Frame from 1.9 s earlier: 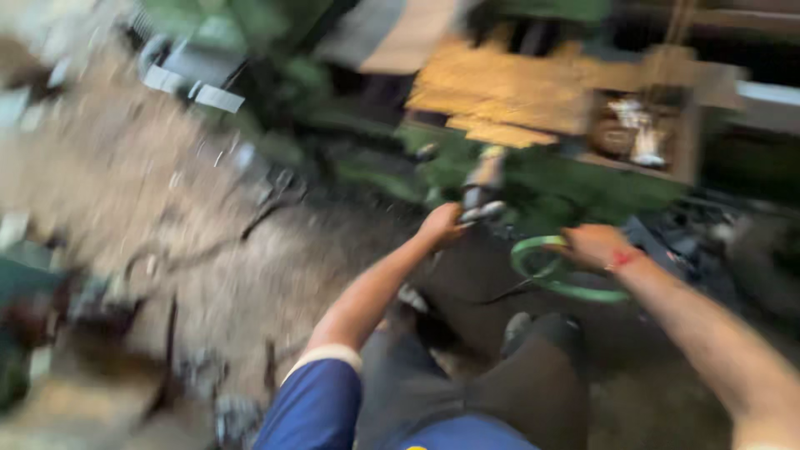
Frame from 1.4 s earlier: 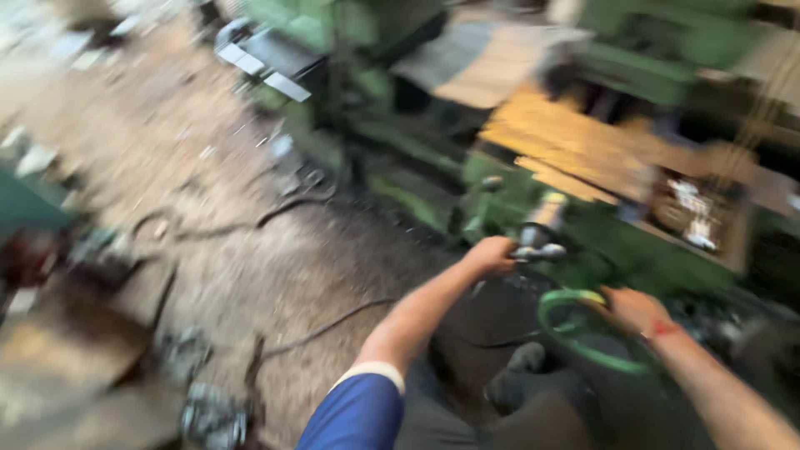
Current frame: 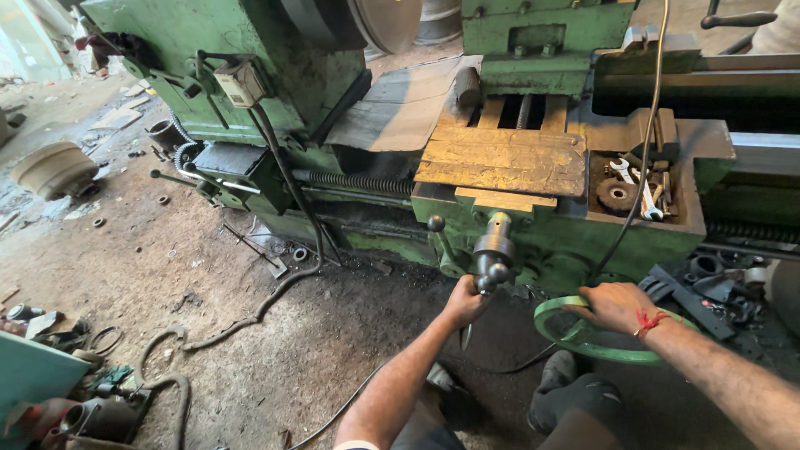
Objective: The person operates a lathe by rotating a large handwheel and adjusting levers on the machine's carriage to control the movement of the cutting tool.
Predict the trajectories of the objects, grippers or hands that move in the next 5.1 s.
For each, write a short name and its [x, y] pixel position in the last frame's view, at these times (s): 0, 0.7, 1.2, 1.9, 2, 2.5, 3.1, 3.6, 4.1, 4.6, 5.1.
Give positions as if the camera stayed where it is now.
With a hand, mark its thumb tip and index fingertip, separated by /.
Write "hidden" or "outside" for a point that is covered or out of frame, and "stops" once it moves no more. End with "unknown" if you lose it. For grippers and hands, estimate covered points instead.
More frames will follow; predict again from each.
steel ball crank handle: [485, 288] [483, 288] [483, 289] [489, 289] [489, 287] [483, 296] [493, 302] [498, 299] [500, 301] stops
left hand: [497, 288]/[488, 299] [503, 285]/[500, 296] [504, 284]/[506, 290] [493, 249]/[485, 279] [507, 264]/[480, 276] [481, 273]/[478, 279] [481, 277]/[479, 282] [480, 279]/[482, 284] [479, 282]/[484, 283] [475, 280]/[477, 282] [473, 279]/[476, 281]

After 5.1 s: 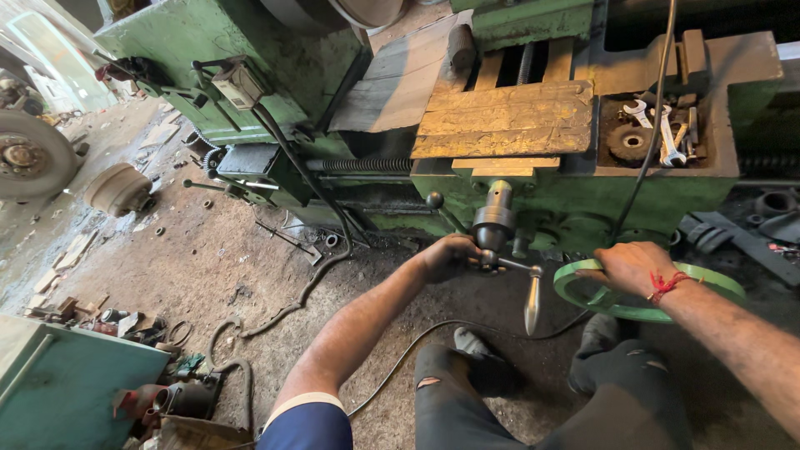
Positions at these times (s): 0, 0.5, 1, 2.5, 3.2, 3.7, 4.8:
left hand: [475, 249]/[479, 250] [471, 249]/[492, 251] [470, 248]/[496, 247] [469, 248]/[483, 247] [473, 247]/[474, 251] [546, 287]/[521, 272] [523, 265]/[504, 268]

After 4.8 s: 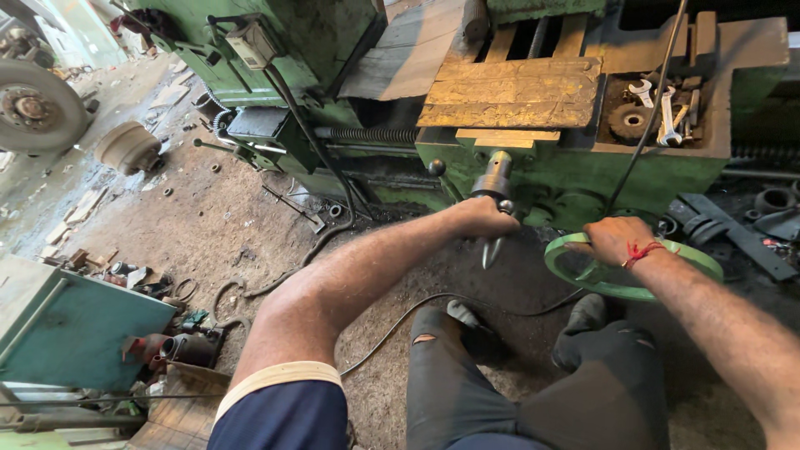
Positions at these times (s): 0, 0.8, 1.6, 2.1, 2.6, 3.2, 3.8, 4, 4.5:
steel ball crank handle: [494, 219] [482, 220] [478, 219] [473, 218] [472, 221] [467, 225] [482, 226] stops
left hand: [514, 228]/[496, 231] [494, 222]/[490, 228] [477, 221]/[485, 229] [473, 223]/[484, 227] [466, 223]/[481, 225] [458, 221]/[468, 226] [482, 229]/[477, 228] [483, 223]/[480, 225] [472, 233]/[468, 230]

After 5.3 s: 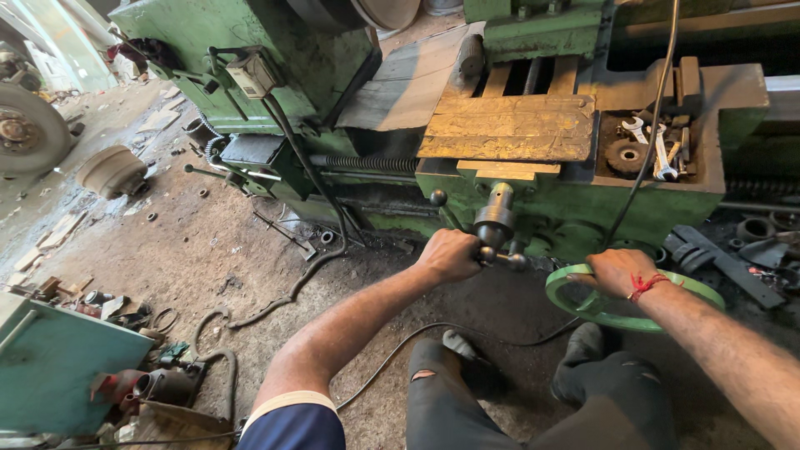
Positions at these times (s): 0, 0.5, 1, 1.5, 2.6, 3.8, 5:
left hand: [482, 260]/[468, 259] [482, 261]/[472, 257] [480, 264]/[471, 256] [485, 263]/[474, 256] [488, 265]/[474, 256] [492, 266]/[475, 263] [498, 261]/[488, 264]

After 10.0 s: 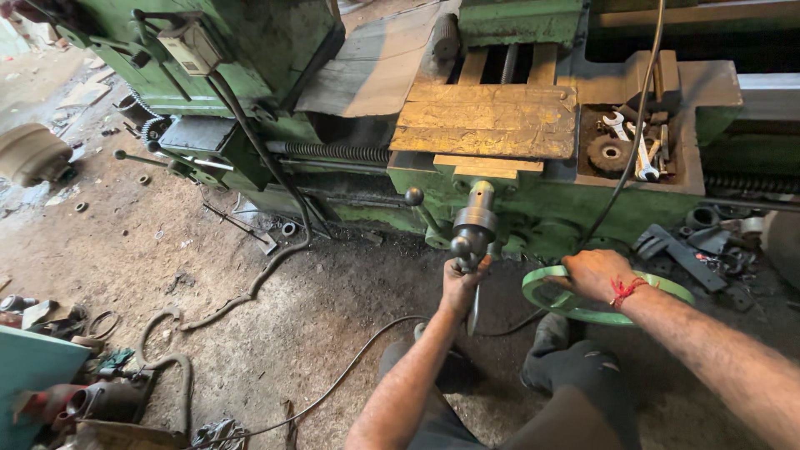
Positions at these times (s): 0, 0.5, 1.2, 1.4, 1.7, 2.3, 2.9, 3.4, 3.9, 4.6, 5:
steel ball crank handle: [468, 265] [467, 266] [466, 265] [471, 265] [466, 271] [478, 275] [479, 271] [477, 271] [479, 270] stops
left hand: [488, 261]/[480, 273] [488, 262]/[480, 274] [442, 240]/[459, 249] [468, 238]/[467, 246] [465, 254]/[461, 255] [459, 255]/[463, 256] [452, 255]/[460, 256] [452, 256]/[463, 254] [449, 255]/[468, 256] stops

